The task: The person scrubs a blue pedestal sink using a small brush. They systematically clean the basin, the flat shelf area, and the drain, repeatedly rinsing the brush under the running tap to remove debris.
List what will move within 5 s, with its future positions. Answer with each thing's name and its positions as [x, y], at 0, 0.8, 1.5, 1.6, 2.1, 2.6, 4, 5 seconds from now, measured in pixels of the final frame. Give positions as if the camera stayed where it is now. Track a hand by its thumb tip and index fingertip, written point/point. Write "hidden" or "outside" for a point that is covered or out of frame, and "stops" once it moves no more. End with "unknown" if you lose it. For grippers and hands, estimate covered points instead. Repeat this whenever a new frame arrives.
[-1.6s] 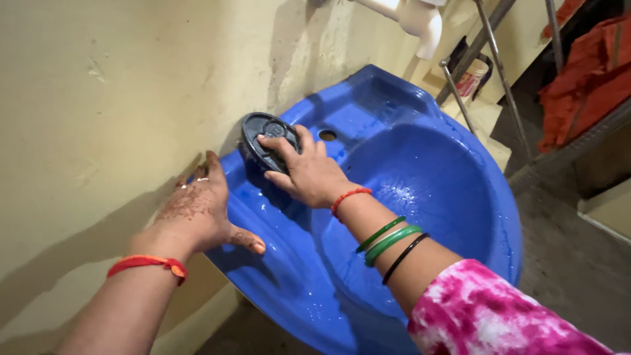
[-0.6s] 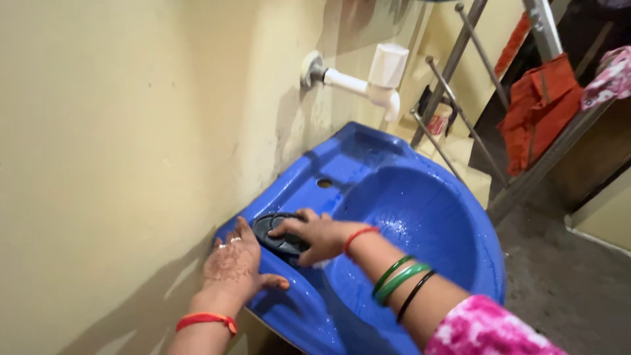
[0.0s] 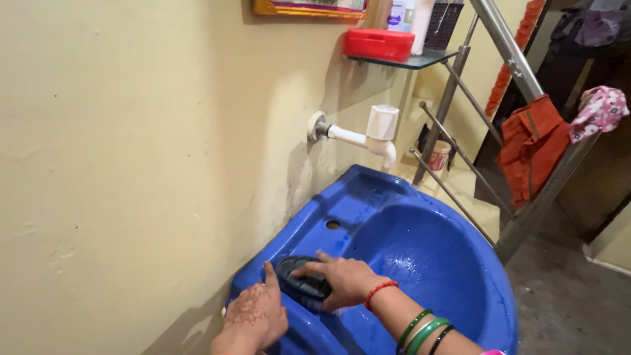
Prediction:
black oval scrub brush: [305, 279] [321, 272] [294, 282] [302, 274] [306, 285] [308, 269] [303, 286] [319, 290]
left hand: [283, 310]/[261, 260] [280, 336]/[259, 284] [258, 315]/[248, 270] [258, 305]/[251, 256] [270, 283]/[260, 241] [276, 288]/[268, 241] [248, 288]/[249, 248] [279, 312]/[276, 274]
right hand: [322, 308]/[296, 271] [337, 302]/[307, 268] [314, 313]/[284, 278] [321, 306]/[290, 273] [330, 313]/[292, 281] [325, 297]/[296, 260] [337, 300]/[294, 291] [350, 317]/[308, 290]

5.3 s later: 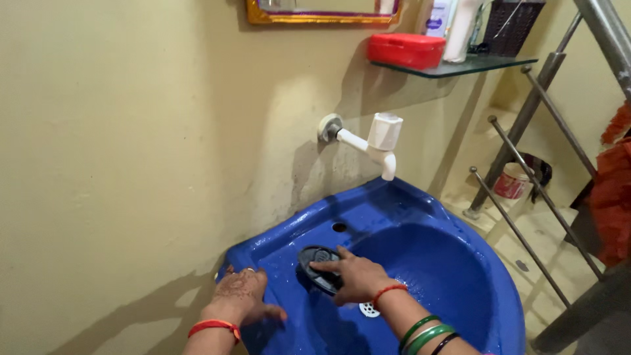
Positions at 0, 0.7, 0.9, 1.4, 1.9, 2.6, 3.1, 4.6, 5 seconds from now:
black oval scrub brush: [322, 269] [297, 264] [322, 251] [309, 266] [322, 257] [303, 276] [302, 279] [304, 281] [299, 271]
left hand: [282, 321]/[257, 282] [277, 325]/[265, 240] [276, 327]/[274, 242] [274, 328]/[287, 238] [276, 328]/[285, 238] [277, 326]/[278, 235] [279, 327]/[284, 234] [287, 349]/[299, 252] [285, 336]/[290, 240]
right hand: [340, 307]/[312, 268] [314, 296]/[288, 260] [335, 281]/[315, 242] [324, 296]/[303, 255] [332, 291]/[313, 246] [310, 307]/[296, 269] [313, 312]/[295, 274] [316, 317]/[294, 276] [310, 306]/[290, 267]

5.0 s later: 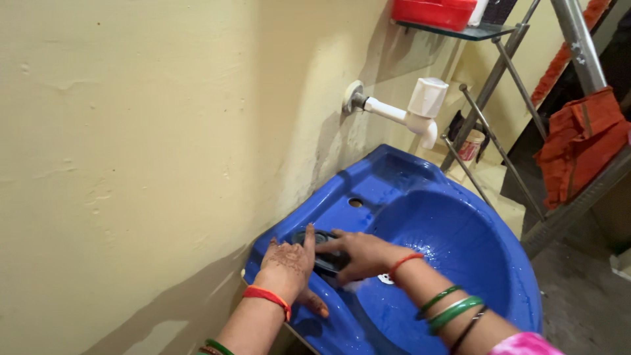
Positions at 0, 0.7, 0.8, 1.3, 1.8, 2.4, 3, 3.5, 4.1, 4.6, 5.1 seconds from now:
black oval scrub brush: [323, 253] [337, 269] [342, 269] [376, 307] [388, 319] [440, 321] [425, 329] [454, 329] [369, 336] [339, 290] [344, 278]
left hand: [325, 321]/[306, 223] [315, 318]/[312, 248] [318, 312]/[314, 248] [341, 336]/[324, 258] outside/[360, 313] outside/[358, 316] outside/[357, 317] outside/[362, 317] [315, 351]/[322, 287] [285, 323]/[277, 296] [301, 298]/[299, 269]
right hand: [343, 287]/[311, 251] [344, 299]/[324, 258] [351, 306]/[330, 260] [387, 340]/[368, 286] outside/[378, 303] outside/[427, 304] outside/[414, 313] outside/[440, 310] outside/[360, 322] [340, 306]/[339, 275] [344, 286]/[333, 263]

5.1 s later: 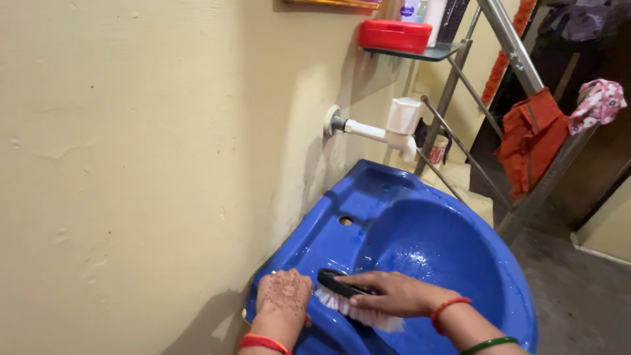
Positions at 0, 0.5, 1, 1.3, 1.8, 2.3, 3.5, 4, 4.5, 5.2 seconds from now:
black oval scrub brush: [350, 294] [327, 268] [322, 276] [315, 267] [335, 241] [350, 237] [366, 233] [344, 243] [332, 247] [326, 276]
left hand: [306, 320]/[300, 291] [309, 322]/[298, 297] [287, 277]/[291, 263] [309, 261]/[299, 243] [338, 262]/[314, 241] [354, 250]/[329, 232] [366, 245]/[338, 227] [348, 242]/[324, 227] [328, 245]/[306, 227] [336, 243]/[314, 228]
right hand: [351, 302]/[336, 280] [340, 297]/[315, 269] [341, 300]/[311, 274] [335, 294]/[308, 270] [343, 263]/[321, 234] [359, 259]/[337, 231] [382, 257]/[356, 230] [363, 267]/[335, 241] [356, 267]/[325, 243] [352, 288]/[321, 261]

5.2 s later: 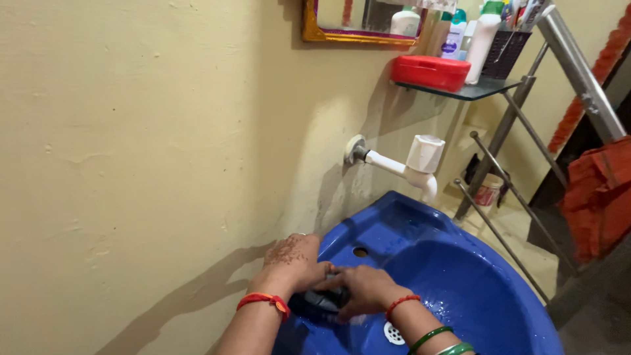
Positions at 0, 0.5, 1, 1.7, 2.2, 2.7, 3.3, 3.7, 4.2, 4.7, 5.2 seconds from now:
black oval scrub brush: [323, 300] [341, 274] [337, 305] [332, 301] [312, 292] [314, 288] [336, 264] [324, 257] [331, 261] [312, 271] [318, 288]
left hand: [332, 270]/[315, 250] [334, 281]/[315, 260] [328, 292]/[306, 273] [329, 322]/[302, 307] [326, 327]/[297, 312] [332, 326]/[303, 311] [289, 290]/[280, 269] [284, 286]/[279, 266] [291, 283]/[284, 259] [294, 285]/[291, 264] [299, 288]/[293, 274]
right hand: [348, 317]/[322, 283] [356, 305]/[333, 274] [373, 322]/[329, 303] [360, 320]/[316, 300] [335, 311]/[301, 282] [335, 310]/[303, 279] [352, 289]/[332, 254] [335, 282]/[326, 232] [343, 289]/[325, 244] [331, 291]/[302, 256] [343, 312]/[300, 280]

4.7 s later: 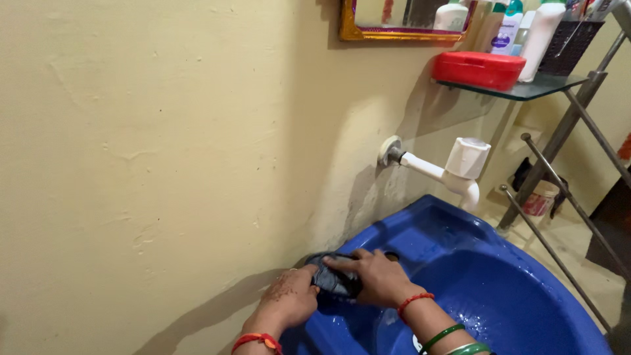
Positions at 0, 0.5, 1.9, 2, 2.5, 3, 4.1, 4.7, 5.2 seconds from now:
black oval scrub brush: [336, 276] [342, 294] [361, 320] [362, 323] outside outside outside outside outside
left hand: [318, 288]/[315, 267] [322, 292]/[318, 277] [342, 352]/[313, 303] outside/[312, 309] outside/[318, 324] outside/[342, 352] outside outside outside
right hand: [355, 298]/[327, 260] [365, 321]/[323, 283] [391, 350]/[345, 302] [391, 353]/[346, 305] outside outside outside outside outside

